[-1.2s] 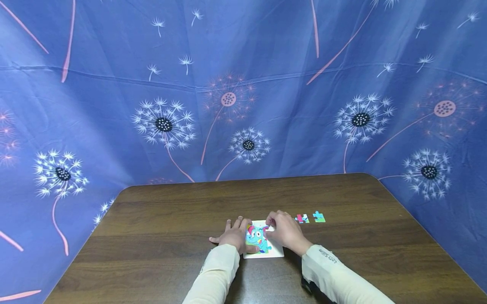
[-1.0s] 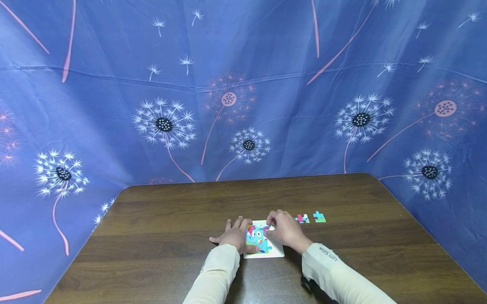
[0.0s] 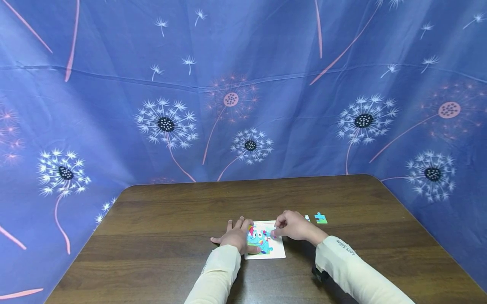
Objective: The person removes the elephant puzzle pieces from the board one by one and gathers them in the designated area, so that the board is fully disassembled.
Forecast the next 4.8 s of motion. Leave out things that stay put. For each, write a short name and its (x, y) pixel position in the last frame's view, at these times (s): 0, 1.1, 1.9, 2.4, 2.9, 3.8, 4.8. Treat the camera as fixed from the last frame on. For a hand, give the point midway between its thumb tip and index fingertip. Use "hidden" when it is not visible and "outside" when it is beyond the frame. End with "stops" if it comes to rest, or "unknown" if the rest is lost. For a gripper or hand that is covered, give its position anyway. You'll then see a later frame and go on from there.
white and magenta edge puzzle piece: (269, 229) (278, 231) (291, 235) stops
right hand: (280, 236) (285, 235) (299, 240) (300, 240) (299, 238) (283, 243) (269, 244)

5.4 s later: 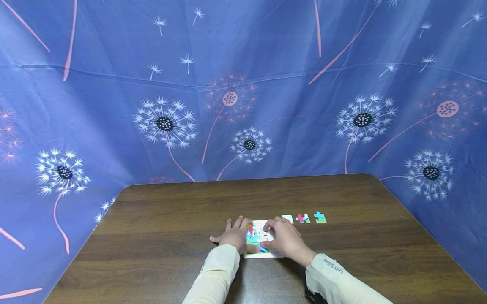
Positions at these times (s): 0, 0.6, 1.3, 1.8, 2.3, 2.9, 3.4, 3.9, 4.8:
elephant face center puzzle piece: (260, 236) (260, 236) (261, 235) (262, 233) (271, 232) (285, 230) (293, 225) (304, 228) (309, 232)
right hand: (268, 243) (267, 242) (271, 241) (272, 240) (281, 237) (292, 232) (303, 229) (312, 231) (317, 236)

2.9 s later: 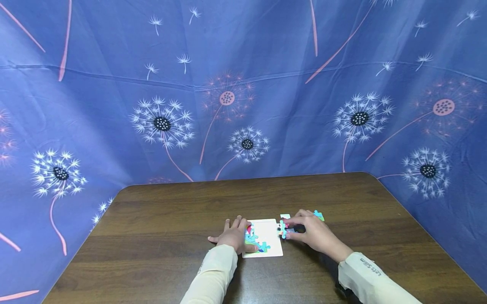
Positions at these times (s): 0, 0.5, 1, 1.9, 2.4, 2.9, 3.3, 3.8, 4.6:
elephant face center puzzle piece: (283, 229) (291, 225) (302, 227) (307, 232) stops
right hand: (290, 232) (301, 228) (310, 230) (315, 235) (315, 235) (310, 233) (298, 234) (289, 240) (273, 249)

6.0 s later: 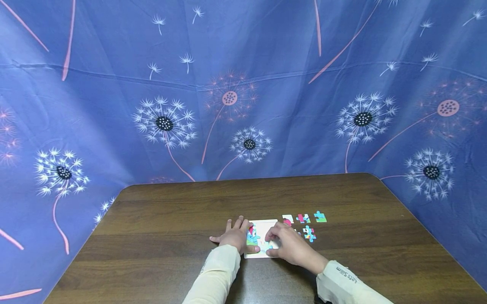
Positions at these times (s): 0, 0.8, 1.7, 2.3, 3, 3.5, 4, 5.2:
blue and green two-tab puzzle piece: (266, 245) (269, 241) (269, 241) (269, 241) (269, 241) (283, 230) (302, 226) (326, 231)
right hand: (272, 252) (276, 245) (276, 245) (276, 245) (278, 245) (290, 234) (308, 231) (333, 234)

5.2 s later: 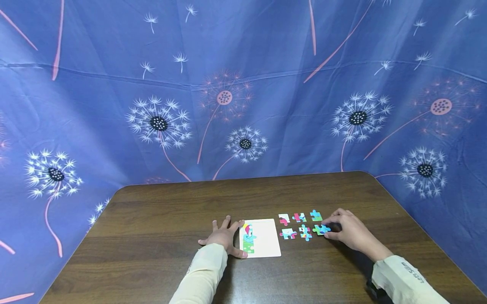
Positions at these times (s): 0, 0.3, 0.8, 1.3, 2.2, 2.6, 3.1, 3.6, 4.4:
right hand: (329, 233) (330, 234) (330, 234) (318, 229) (285, 233) (277, 235) (266, 236) (258, 235) (255, 237)

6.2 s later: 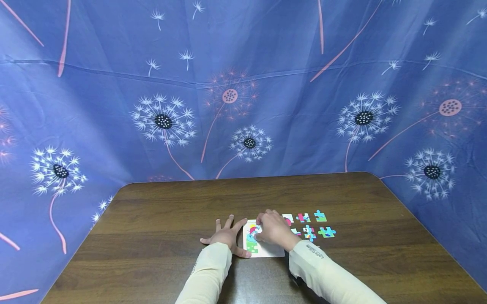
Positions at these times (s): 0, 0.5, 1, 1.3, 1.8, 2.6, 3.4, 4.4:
yellow and red corner puzzle piece: (253, 229) (253, 229) (258, 231) (264, 231) (275, 234) (293, 241) (297, 249) (297, 252)
right hand: (262, 235) (260, 235) (266, 233) (272, 235) (282, 237) (301, 246) (304, 255) (286, 242)

